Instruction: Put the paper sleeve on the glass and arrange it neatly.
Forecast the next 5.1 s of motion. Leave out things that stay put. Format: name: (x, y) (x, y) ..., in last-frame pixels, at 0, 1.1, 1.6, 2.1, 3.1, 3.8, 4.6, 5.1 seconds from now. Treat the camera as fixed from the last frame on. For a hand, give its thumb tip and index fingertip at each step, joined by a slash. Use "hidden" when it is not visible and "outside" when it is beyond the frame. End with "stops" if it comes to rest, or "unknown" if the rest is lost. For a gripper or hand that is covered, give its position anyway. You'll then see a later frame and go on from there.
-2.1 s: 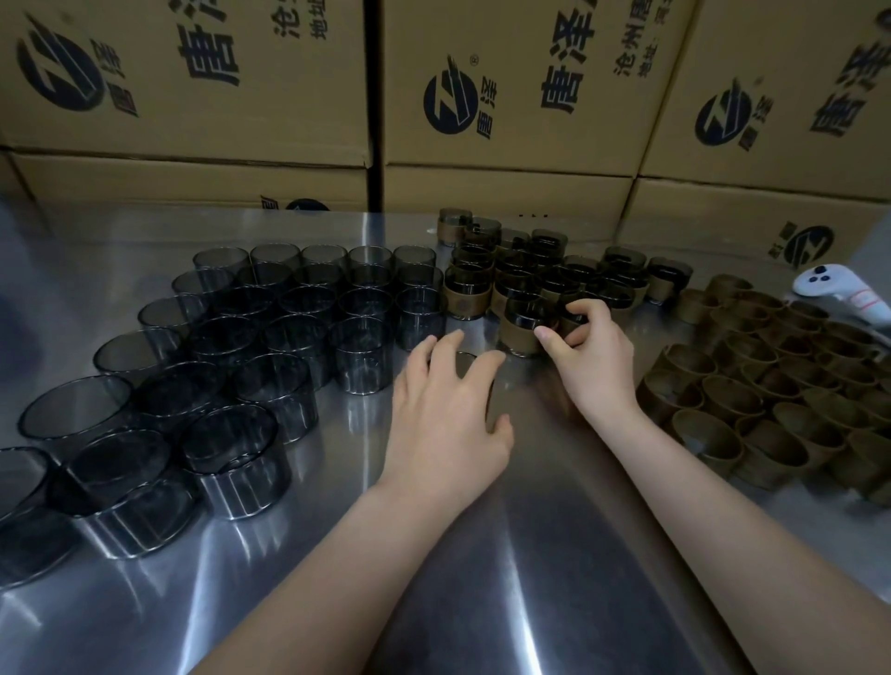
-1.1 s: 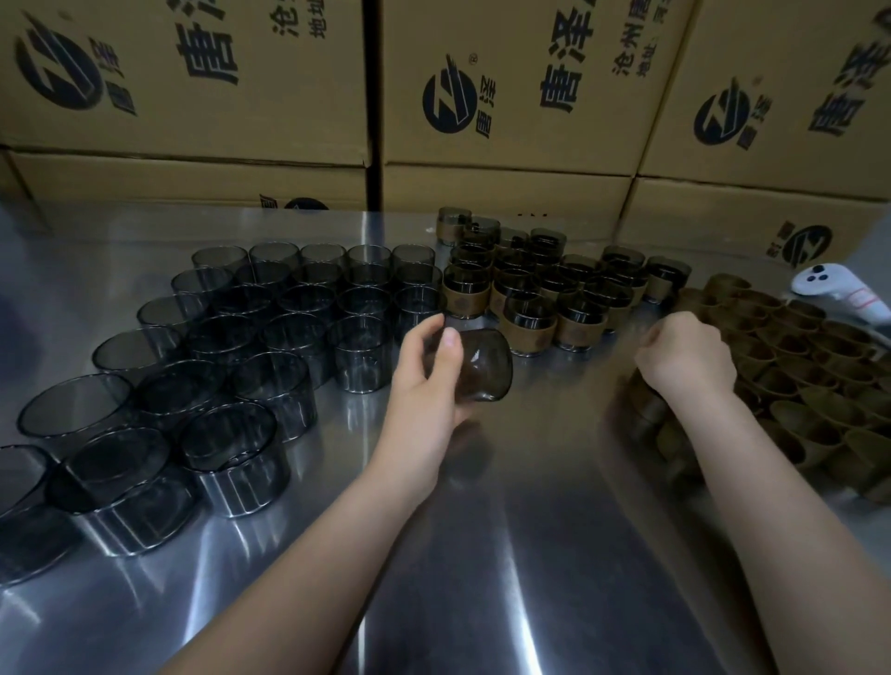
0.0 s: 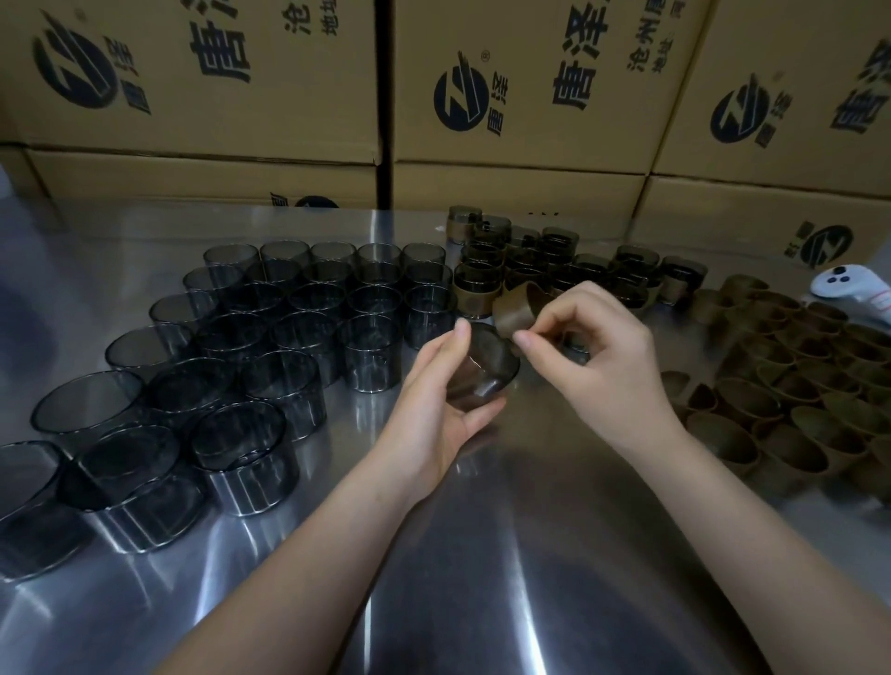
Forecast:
smoky glass cup: (479, 366) (479, 358) (477, 355) (480, 354) (487, 350) (493, 348) (523, 397) (508, 422)
brown paper sleeve: (521, 310) (493, 340) (498, 338) (505, 339) (488, 353) (493, 354) (519, 386) (508, 407)
left hand: (470, 326)/(486, 333) (483, 351)/(480, 332) (488, 354)/(484, 320) (493, 361)/(495, 322) (472, 326)/(495, 326) (463, 322)/(498, 321) (504, 383)/(518, 352) (460, 321)/(500, 389)
right hand: (522, 333)/(535, 335) (490, 378)/(491, 292) (505, 367)/(495, 286) (518, 365)/(508, 287) (522, 324)/(486, 328) (528, 330)/(493, 321) (564, 316)/(515, 344) (540, 313)/(498, 367)

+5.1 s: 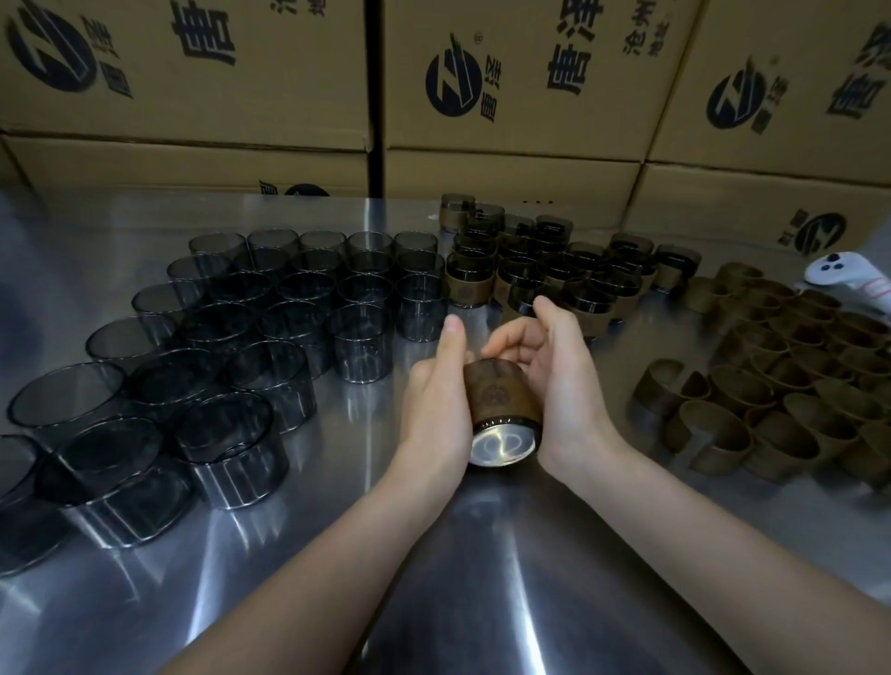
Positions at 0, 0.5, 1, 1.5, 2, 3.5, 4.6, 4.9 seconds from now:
smoky glass cup: (500, 411) (506, 415) (513, 417) (510, 399) (535, 384) (520, 354) (536, 331) (539, 327)
brown paper sleeve: (500, 395) (507, 402) (511, 405) (509, 402) (534, 387) (518, 369) (536, 343) (537, 339)
smoky glass cup: (361, 342) (361, 342) (361, 342) (361, 342) (361, 342) (361, 342) (378, 346) (404, 355)
left hand: (451, 309)/(492, 378) (462, 313)/(514, 389) (476, 309)/(503, 388) (435, 306)/(489, 325) (540, 381)/(521, 345) (482, 370)/(485, 340) (439, 361)/(427, 329) (449, 361)/(448, 336)
right hand: (532, 300)/(489, 355) (525, 299)/(509, 366) (521, 298)/(509, 369) (548, 308)/(505, 341) (587, 295)/(535, 315) (501, 344)/(529, 302) (533, 325)/(566, 297) (536, 320)/(572, 295)

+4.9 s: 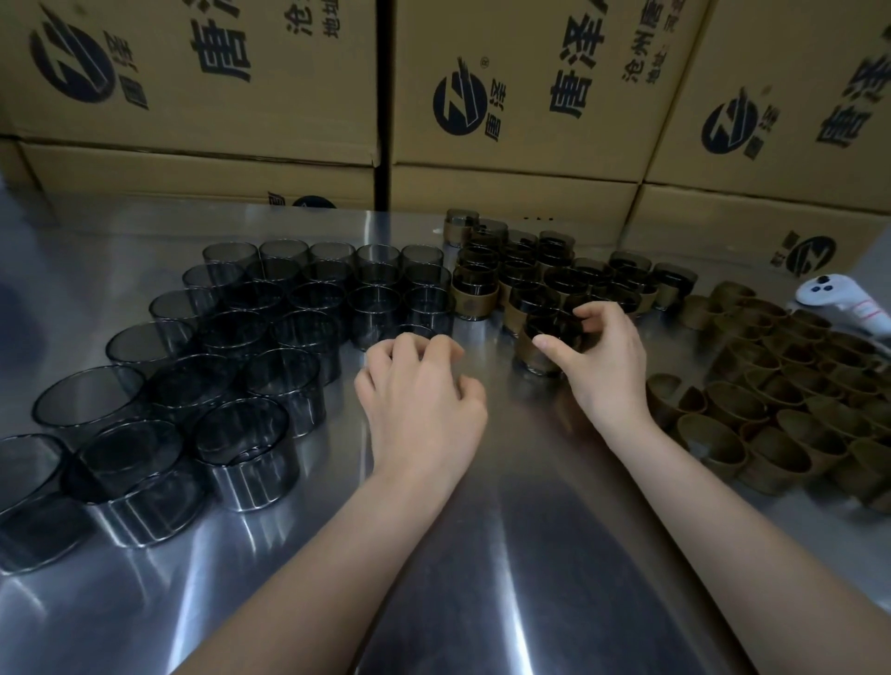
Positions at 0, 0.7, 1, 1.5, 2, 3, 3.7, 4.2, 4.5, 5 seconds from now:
smoky glass cup: (415, 365) (460, 381) (467, 377) (469, 381) (468, 373) (467, 366) (483, 362) stops
brown paper sleeve: (674, 399) (674, 399) (674, 399) (641, 402) (626, 391) (548, 351) (535, 340) (514, 348) (508, 352) (506, 355)
left hand: (456, 371)/(456, 348) (483, 372)/(488, 349) (491, 382)/(485, 335) (487, 400)/(490, 339) (478, 350)/(465, 320) (466, 327)/(472, 346) (512, 351)/(482, 322) (518, 363)/(485, 327) (505, 369)/(488, 327) (513, 376)/(489, 321)
right hand: (539, 333)/(574, 310) (544, 330)/(578, 312) (575, 336)/(589, 308) (631, 366)/(629, 350) (621, 363)/(607, 363) (550, 333)/(547, 342) (530, 316)/(510, 330) (514, 328)/(506, 336) (511, 333)/(504, 321) (514, 338)/(506, 322)

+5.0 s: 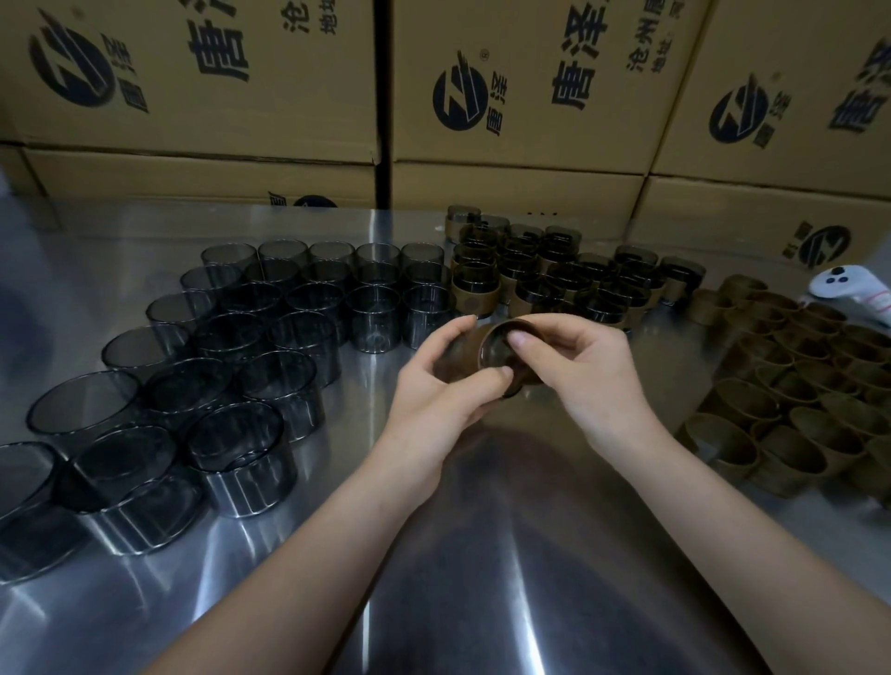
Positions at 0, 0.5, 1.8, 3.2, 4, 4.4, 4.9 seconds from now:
smoky glass cup: (482, 358) (481, 361) (491, 353) (505, 413) (513, 413) (477, 386) (472, 376)
brown paper sleeve: (503, 356) (499, 361) (490, 357) (504, 393) (512, 403) (477, 388) (472, 382)
left hand: (513, 377)/(488, 320) (510, 389)/(491, 324) (475, 331)/(487, 328) (470, 315)/(521, 362) (481, 324)/(523, 377) (431, 295)/(486, 365) (403, 302)/(446, 312)
right hand: (515, 337)/(505, 321) (513, 343)/(504, 323) (521, 326)/(482, 325) (524, 326)/(494, 359) (529, 309)/(505, 362) (512, 331)/(479, 324) (480, 363)/(477, 328)

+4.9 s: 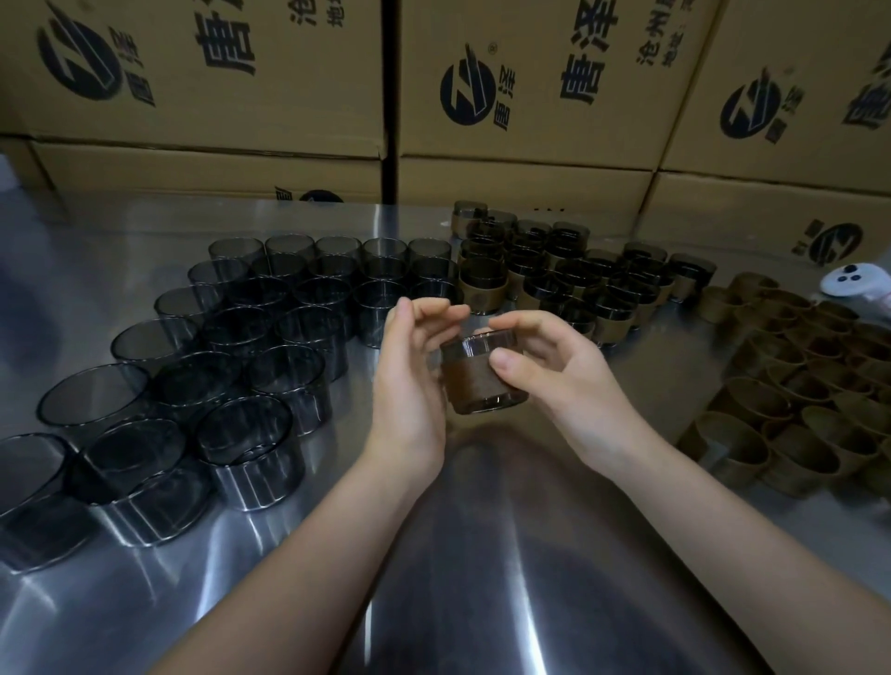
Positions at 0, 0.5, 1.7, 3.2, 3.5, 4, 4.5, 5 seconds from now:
smoky glass cup: (483, 372) (497, 364) (509, 342) (507, 323) stops
brown paper sleeve: (483, 377) (497, 375) (507, 354) (515, 338) stops
smoky glass cup: (433, 291) (433, 291) (436, 314) (436, 354) (435, 356) (448, 363) (471, 375) (482, 356)
brown paper sleeve: (753, 402) (753, 402) (753, 402) (753, 402) (714, 401) (651, 398) (591, 396) (569, 394)
smoky glass cup: (379, 312) (379, 312) (382, 314) (388, 325) stops
left hand: (413, 296)/(456, 307) (418, 341)/(439, 338) (439, 366)/(428, 288) (454, 356)/(412, 337) (447, 359)/(426, 328) (466, 365)/(453, 327) (489, 394)/(490, 325) (483, 331)/(480, 303)
right hand: (490, 358)/(486, 324) (482, 371)/(514, 342) (495, 359)/(516, 318) (577, 321)/(562, 304) (647, 328)/(659, 331) (638, 349)/(649, 353) (582, 342)/(555, 339) (568, 344)/(582, 355)

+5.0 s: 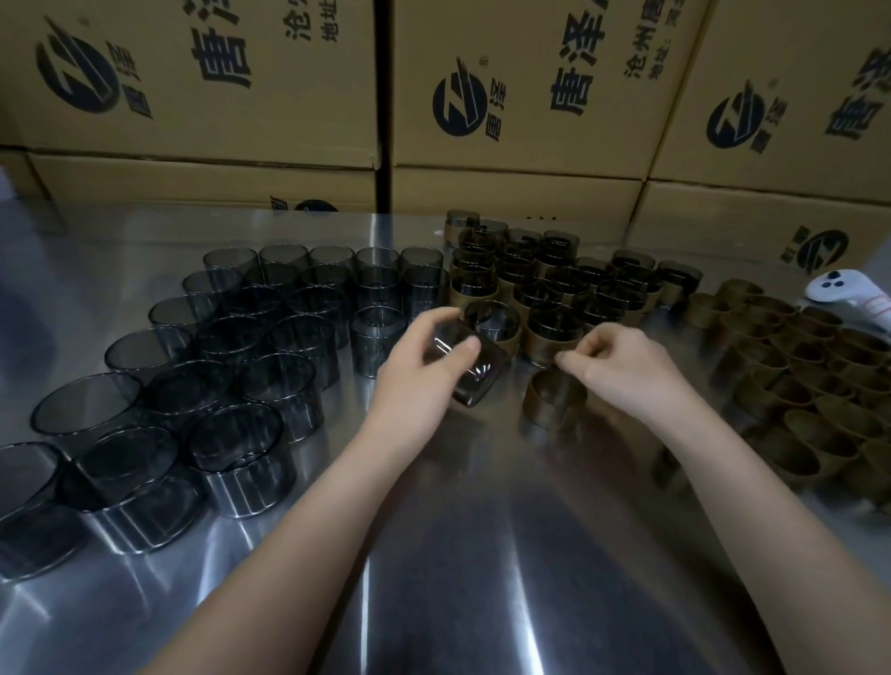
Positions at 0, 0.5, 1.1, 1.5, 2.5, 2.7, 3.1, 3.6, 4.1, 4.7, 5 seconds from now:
smoky glass cup: (466, 363) (466, 352) (474, 357) (474, 360) (477, 363) (477, 363) (480, 364) (490, 368) (502, 364) (501, 356) (504, 349)
brown paper sleeve: (554, 399) (542, 397) (535, 344) (515, 350) (501, 360) (500, 360) (503, 363) (501, 368) (497, 364) (496, 362) (499, 357)
left hand: (472, 339)/(469, 311) (436, 319)/(476, 330) (475, 335)/(485, 325) (465, 323)/(490, 333) (500, 385)/(499, 337) (497, 390)/(499, 341) (500, 397)/(499, 340) (507, 402)/(510, 347) (508, 370)/(498, 339) (485, 339)/(498, 325) (478, 327)/(497, 319)
right hand: (556, 351)/(570, 361) (559, 388)/(549, 379) (541, 322)/(518, 325) (533, 321)/(510, 329) (517, 339)/(504, 334) (517, 336)/(499, 323) (521, 334)/(502, 320) (521, 338)/(500, 329) (534, 322)/(492, 332) (532, 317)/(493, 329) (541, 311)/(498, 327)

